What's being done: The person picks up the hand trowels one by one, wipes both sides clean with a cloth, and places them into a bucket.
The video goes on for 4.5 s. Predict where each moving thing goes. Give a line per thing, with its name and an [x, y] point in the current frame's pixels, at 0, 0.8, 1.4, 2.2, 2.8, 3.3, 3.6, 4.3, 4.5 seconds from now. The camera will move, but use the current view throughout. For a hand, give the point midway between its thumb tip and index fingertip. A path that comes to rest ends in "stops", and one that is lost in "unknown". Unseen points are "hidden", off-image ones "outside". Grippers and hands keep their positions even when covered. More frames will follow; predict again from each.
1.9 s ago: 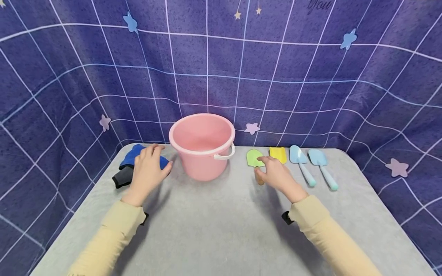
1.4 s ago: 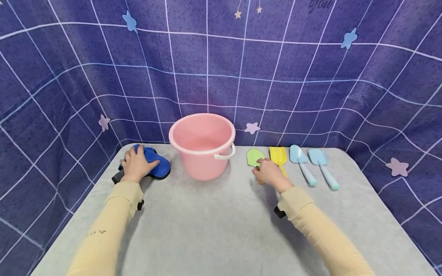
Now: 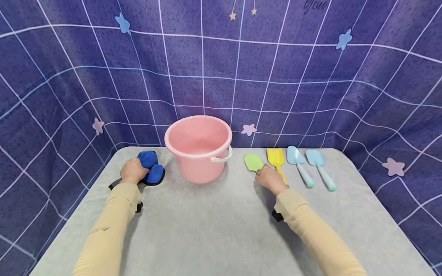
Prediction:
blue and gray cloth: [145, 168] [146, 169] [142, 165] [146, 149] [180, 153] [210, 167] [219, 176] [230, 185] [228, 190]
green trowel with wooden handle: [258, 166] [262, 169] [267, 161] [263, 162] [251, 181] [243, 190] [243, 195] stops
left hand: [139, 166] [137, 164] [133, 157] [138, 142] [176, 149] [208, 164] [218, 170] [228, 185] [226, 187]
right hand: [256, 176] [262, 176] [272, 170] [277, 172] [264, 189] [254, 196] stops

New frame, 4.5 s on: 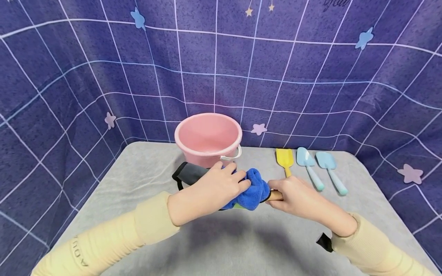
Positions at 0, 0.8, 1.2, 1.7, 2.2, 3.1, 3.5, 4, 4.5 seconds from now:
blue and gray cloth: [242, 192] [223, 194] [213, 193] [198, 190] [193, 176] [240, 170] [250, 180] [252, 182] [246, 187]
green trowel with wooden handle: [256, 195] [260, 193] [264, 195] [265, 195] [264, 194] [257, 195] [258, 194] stops
left hand: [236, 187] [218, 188] [208, 189] [191, 183] [187, 169] [234, 162] [246, 171] [249, 176] [244, 181]
right hand: [267, 200] [272, 199] [277, 201] [278, 201] [276, 201] [268, 200] [268, 198] [272, 196] [273, 195]

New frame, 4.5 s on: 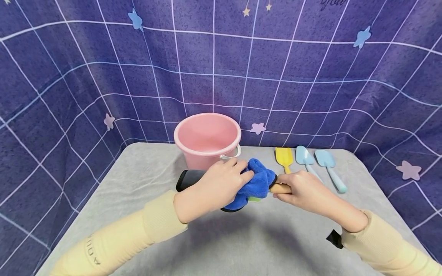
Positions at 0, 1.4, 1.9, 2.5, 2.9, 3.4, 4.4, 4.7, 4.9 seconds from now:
blue and gray cloth: [246, 186] [213, 188] [200, 189] [193, 186] [207, 177] [229, 181] [238, 190] [238, 193] [234, 192]
left hand: [243, 181] [208, 183] [195, 184] [187, 180] [200, 171] [225, 177] [234, 181] [234, 185] [230, 184]
right hand: [272, 194] [276, 198] [276, 197] [274, 198] [272, 198] [268, 198] [265, 200] stops

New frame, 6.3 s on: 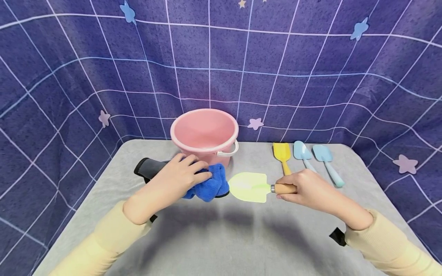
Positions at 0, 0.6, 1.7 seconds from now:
blue and gray cloth: [200, 185] [184, 187] [209, 195]
green trowel with wooden handle: [262, 188] [263, 186] [259, 172]
left hand: [196, 179] [181, 180] [211, 177]
right hand: [275, 195] [277, 193] [270, 183]

